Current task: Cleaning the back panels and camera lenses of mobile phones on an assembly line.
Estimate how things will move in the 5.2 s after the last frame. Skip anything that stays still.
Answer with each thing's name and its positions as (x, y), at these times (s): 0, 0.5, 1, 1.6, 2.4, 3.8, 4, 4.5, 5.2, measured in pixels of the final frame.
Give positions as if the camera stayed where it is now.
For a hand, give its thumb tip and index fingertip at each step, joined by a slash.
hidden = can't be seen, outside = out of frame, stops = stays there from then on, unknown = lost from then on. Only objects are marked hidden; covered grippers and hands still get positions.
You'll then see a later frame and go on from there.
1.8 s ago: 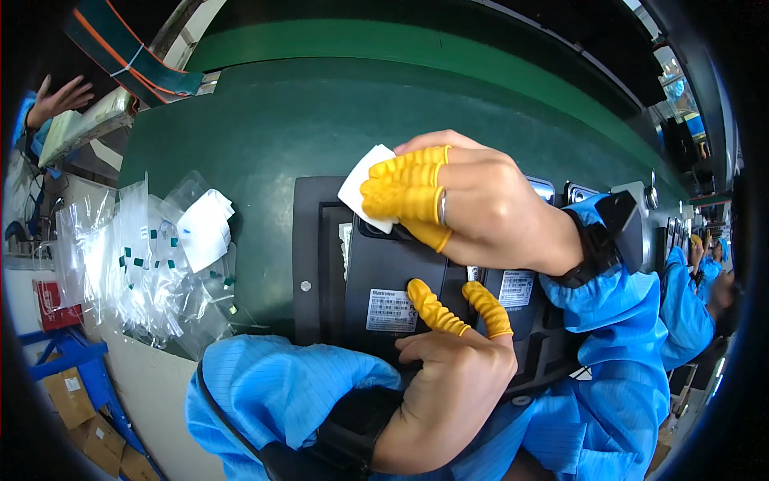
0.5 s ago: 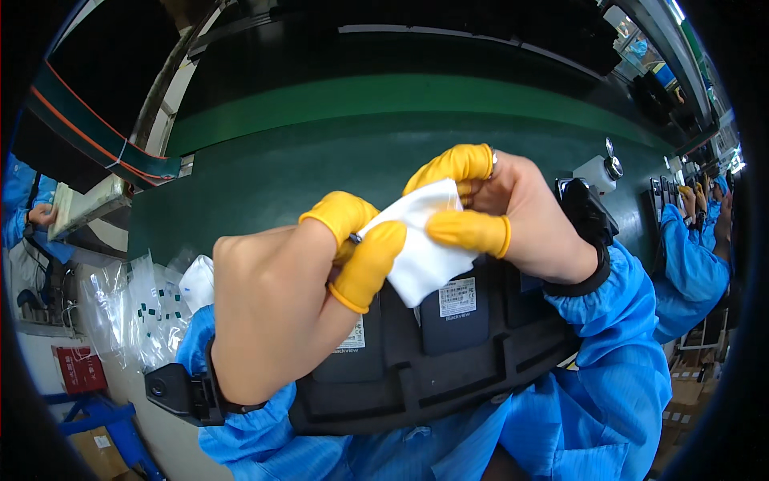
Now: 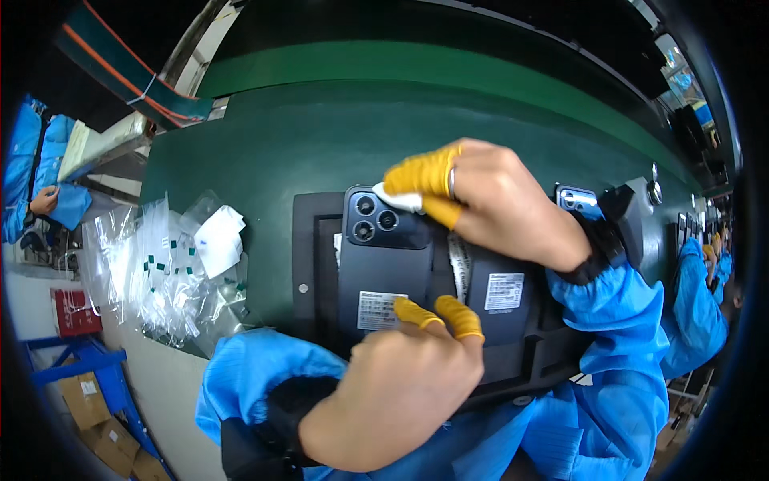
white cleaning wipe: (399, 198) (358, 214) (407, 233) (392, 238) (402, 231) (481, 190) (477, 217) (471, 190) (609, 225)
left hand: (454, 355)/(439, 315) (448, 367)/(451, 331) (446, 371)/(451, 326) (444, 369)/(450, 324) (439, 367)/(449, 321) (463, 370)/(473, 332) (467, 369)/(476, 331) (465, 355)/(476, 322) (531, 322)/(535, 286)
right hand: (420, 196)/(407, 177) (407, 249)/(371, 235) (459, 249)/(431, 236) (444, 264)/(417, 254) (451, 277)/(419, 258) (505, 224)/(493, 209) (507, 260)/(495, 250) (497, 231)/(483, 216) (612, 242)/(609, 228)

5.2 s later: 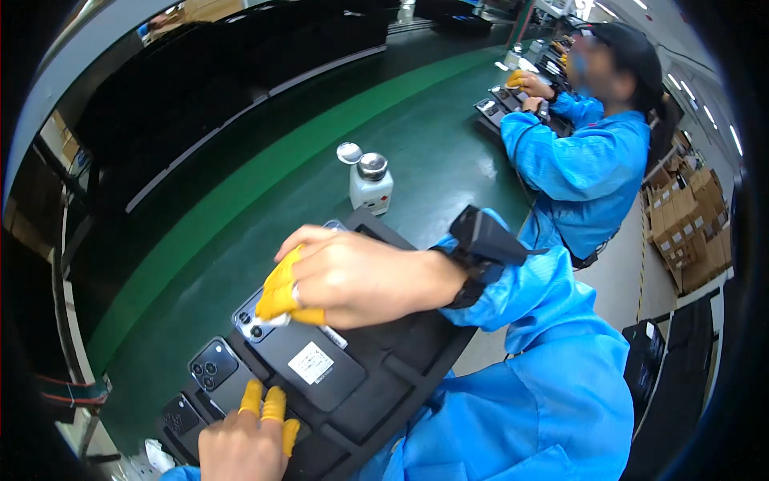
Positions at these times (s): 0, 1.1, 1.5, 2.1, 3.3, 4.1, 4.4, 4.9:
white cleaning wipe: (272, 315) (267, 293) (290, 304) (311, 237) (344, 248) (389, 324) stops
left hand: (290, 422)/(273, 396) (343, 409)/(337, 388) (338, 401)/(333, 385) (377, 349)/(368, 321) (372, 340)/(364, 312) (345, 239)/(312, 223) (348, 239)/(310, 223) (351, 241)/(339, 213)
right hand: (296, 318)/(273, 317) (282, 287)/(261, 288) (327, 314)/(317, 308) (328, 237)/(307, 230) (369, 271)/(359, 264) (400, 317)/(386, 317) stops

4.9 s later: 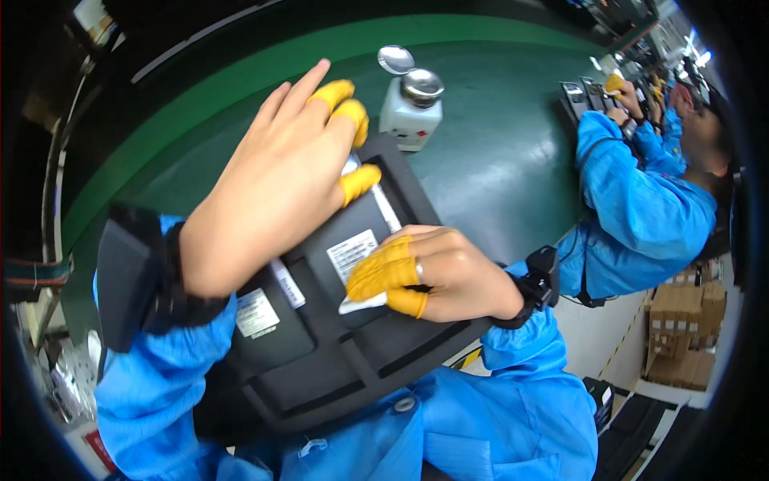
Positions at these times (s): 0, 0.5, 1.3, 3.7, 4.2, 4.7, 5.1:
white cleaning wipe: (363, 302) (350, 300) (363, 299) (229, 318) stops
left hand: (351, 175)/(345, 133) (321, 170)/(325, 157) (308, 140)/(303, 107) (230, 245)/(209, 174) (234, 223)/(229, 181) (242, 248)/(236, 239) (226, 222)/(223, 216)
right hand: (380, 298)/(361, 293) (370, 297)/(349, 289) (382, 292)/(361, 290) (264, 358)/(250, 347) (272, 357)/(236, 348) (277, 360)/(259, 350) (272, 357)/(235, 346)

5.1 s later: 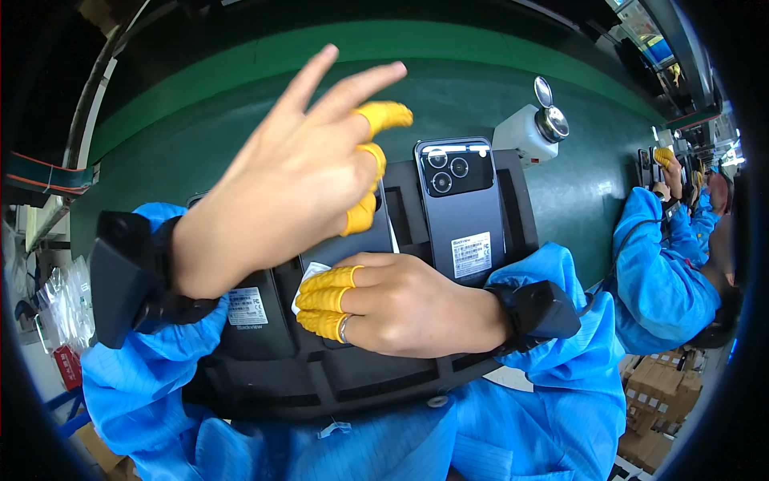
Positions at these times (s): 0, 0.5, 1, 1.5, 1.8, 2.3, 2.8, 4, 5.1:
white cleaning wipe: (309, 283) (309, 312) (316, 310) (320, 305) (298, 288) (259, 290) (256, 289) (243, 315) (249, 290)
right hand: (349, 333)/(310, 313) (337, 322)/(323, 313) (344, 319)/(310, 315) (346, 310)/(323, 303) (324, 300)/(294, 289) (295, 339)/(275, 325) (290, 338)/(269, 325) (282, 337)/(272, 328) (284, 339)/(275, 329)

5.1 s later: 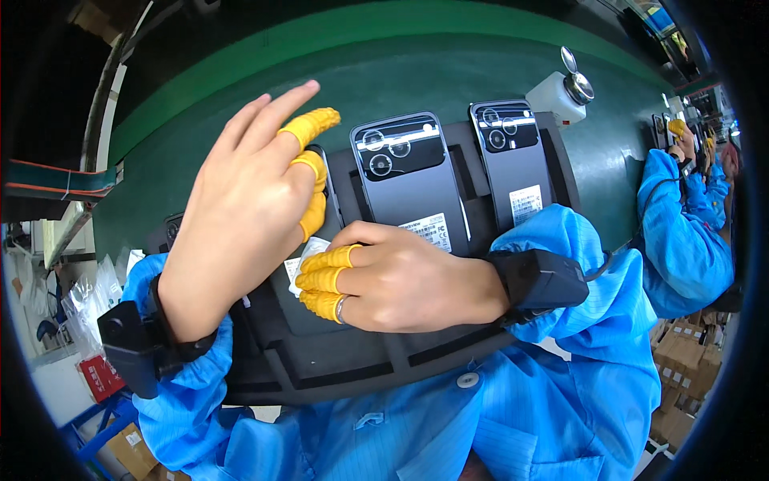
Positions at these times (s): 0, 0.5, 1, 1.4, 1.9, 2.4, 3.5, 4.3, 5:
white cleaning wipe: (308, 262) (320, 258) (323, 258) (322, 259) (242, 281) (251, 281) stops
left hand: (293, 187)/(290, 175) (49, 275)/(36, 263) (124, 342)/(113, 332) (82, 369)/(71, 361) (214, 244)/(195, 189) (197, 222)/(191, 188) (203, 244)/(197, 238) (208, 252)/(199, 240) (206, 243)/(203, 236)
right hand: (347, 309)/(338, 300) (350, 307)/(330, 293) (353, 302)/(323, 290) (362, 299)/(326, 286) (277, 333)/(257, 322) (279, 329)/(271, 325) (280, 340)/(273, 332) stops

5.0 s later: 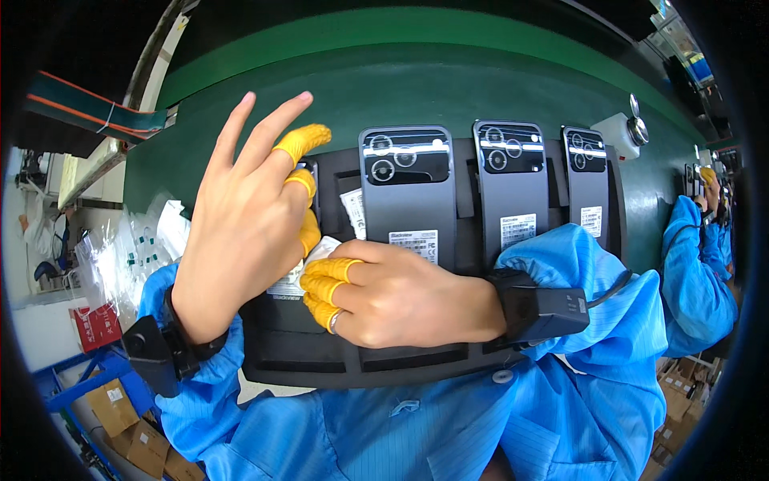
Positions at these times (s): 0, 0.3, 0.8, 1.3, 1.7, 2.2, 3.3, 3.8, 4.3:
white cleaning wipe: (321, 254) (324, 253) (325, 251) (326, 258) (332, 264) (322, 263) (634, 115) (636, 120) (653, 130)
dark blue smartphone: (586, 189) (586, 189) (586, 189) (586, 189) (586, 189) (586, 189) (586, 189) (586, 189) (573, 206)
left hand: (286, 204)/(284, 195) (266, 192)/(266, 183) (286, 199)/(283, 182) (67, 249)/(58, 246) (133, 281)/(123, 272) (97, 337)/(89, 328) (135, 265)/(137, 239) (369, 203)/(377, 173) (446, 210)/(442, 130)
right hand: (345, 317)/(335, 306) (351, 317)/(340, 309) (350, 315)/(344, 308) (351, 314)/(334, 305) (369, 312)/(356, 307) (360, 313)/(343, 299) (637, 129)/(639, 110) (633, 145)/(639, 126) (564, 203)/(582, 133)

